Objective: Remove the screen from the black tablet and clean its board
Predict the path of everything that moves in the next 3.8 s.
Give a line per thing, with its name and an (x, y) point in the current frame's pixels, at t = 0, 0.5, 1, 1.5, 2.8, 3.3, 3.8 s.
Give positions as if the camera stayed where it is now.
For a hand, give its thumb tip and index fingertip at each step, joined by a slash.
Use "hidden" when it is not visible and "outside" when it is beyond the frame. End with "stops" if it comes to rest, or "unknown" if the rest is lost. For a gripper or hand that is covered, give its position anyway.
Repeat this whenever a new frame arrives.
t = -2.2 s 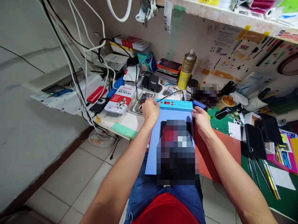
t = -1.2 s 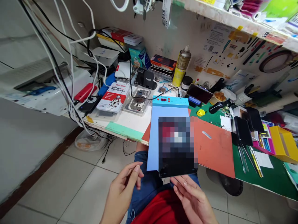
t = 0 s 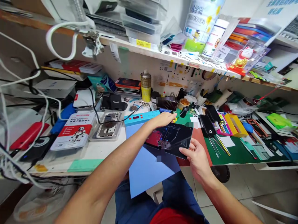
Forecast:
black tablet: (169, 138) (160, 131) (157, 138) (158, 139) (157, 139) (163, 140) (156, 139)
left hand: (179, 115)/(177, 119) (140, 117)/(146, 122) (141, 126)/(149, 116) (134, 135)/(151, 126) (132, 136)/(152, 128) (147, 134)/(162, 131) (161, 138)/(175, 133)
right hand: (179, 147)/(184, 138) (176, 119)/(167, 110) (180, 133)/(177, 119) (185, 139)/(179, 130) (184, 133)/(176, 133) (184, 138)/(176, 132) (196, 154)/(196, 139)

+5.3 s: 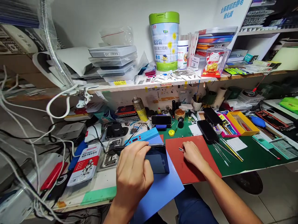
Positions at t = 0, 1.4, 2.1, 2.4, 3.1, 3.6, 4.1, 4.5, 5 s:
thin metal blade: (181, 149) (164, 144) (159, 145) (165, 145) hidden hidden hidden (186, 143) (186, 143)
left hand: (141, 157)/(152, 150) (143, 157)/(153, 148) (143, 157)/(153, 148) (142, 157)/(152, 148) (142, 156)/(152, 148) (143, 156)/(151, 147) (143, 157)/(152, 147) (140, 158)/(151, 150) (137, 168)/(150, 160)
right hand: (179, 149)/(182, 147) (170, 149)/(165, 148) (169, 149)/(163, 150) (172, 147)/(167, 149) (175, 132)/(176, 129) (171, 133)/(172, 130) (176, 137)/(178, 136) (178, 161)/(173, 154) (170, 173)/(165, 159)

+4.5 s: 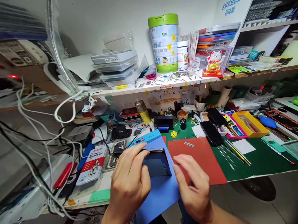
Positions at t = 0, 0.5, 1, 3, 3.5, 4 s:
black tablet: (150, 163) (145, 165) (142, 168) (138, 189) (142, 163) (152, 155)
left hand: (140, 162)/(150, 154) (136, 172)/(149, 165) (135, 183)/(149, 173) (95, 198)/(102, 183) (107, 170)/(111, 162) unknown
right hand: (179, 165)/(173, 158) (170, 178)/(165, 164) (169, 174)/(163, 168) (173, 192)/(162, 190) (166, 168)/(160, 168) (163, 145)/(169, 150)

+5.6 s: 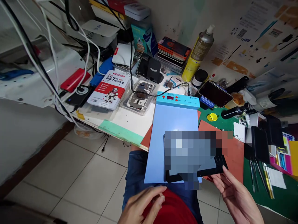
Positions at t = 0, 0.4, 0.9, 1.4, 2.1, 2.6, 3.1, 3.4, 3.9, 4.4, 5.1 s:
black tablet: (195, 157) (194, 157) (194, 158) (195, 158) (191, 161) (187, 159) (191, 161) (193, 157) stops
left hand: (159, 199)/(167, 188) (169, 183)/(165, 171) (169, 180)/(167, 167) (169, 180)/(167, 167) (156, 168)/(156, 157) (155, 162)/(159, 154) (156, 145)/(160, 142) (158, 142)/(161, 139) (155, 147)/(159, 142) (156, 149)/(160, 143) (161, 151)/(167, 143)
right hand: (221, 168)/(220, 170) (218, 167)/(216, 169) (219, 168)/(216, 170) (220, 172)/(220, 174) (224, 174)/(223, 175) (225, 171)/(224, 170) (228, 168)/(230, 169) (182, 141)/(175, 139) (172, 135)/(163, 135) (168, 134)/(166, 138) (170, 133)/(167, 137)

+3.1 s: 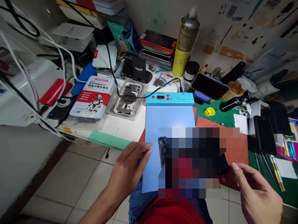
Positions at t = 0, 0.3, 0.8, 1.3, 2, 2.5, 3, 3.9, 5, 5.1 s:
left hand: (149, 152)/(152, 148) (151, 148)/(154, 144) (149, 154)/(153, 148) (150, 155)/(153, 149) (155, 157)/(161, 148) (154, 156)/(160, 147) (157, 141)/(160, 139) (150, 141)/(156, 139) (151, 139)/(155, 140) (151, 139)/(154, 139)
right hand: (231, 166)/(233, 166) (176, 144)/(169, 142) (167, 138)/(157, 139) (162, 137)/(160, 142) (164, 136)/(161, 141) (164, 130)/(160, 135) (205, 167)/(206, 167) (216, 178)/(214, 174) (218, 179)/(215, 175) (218, 179)/(216, 176)

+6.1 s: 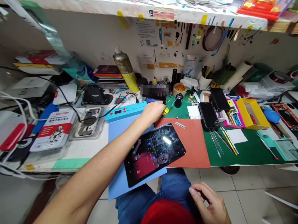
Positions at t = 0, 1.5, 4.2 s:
left hand: (163, 109)/(164, 113) (114, 155)/(118, 146) (134, 184)/(125, 170)
right hand: (192, 190)/(190, 194) (182, 143)/(192, 141) (179, 142)/(179, 143)

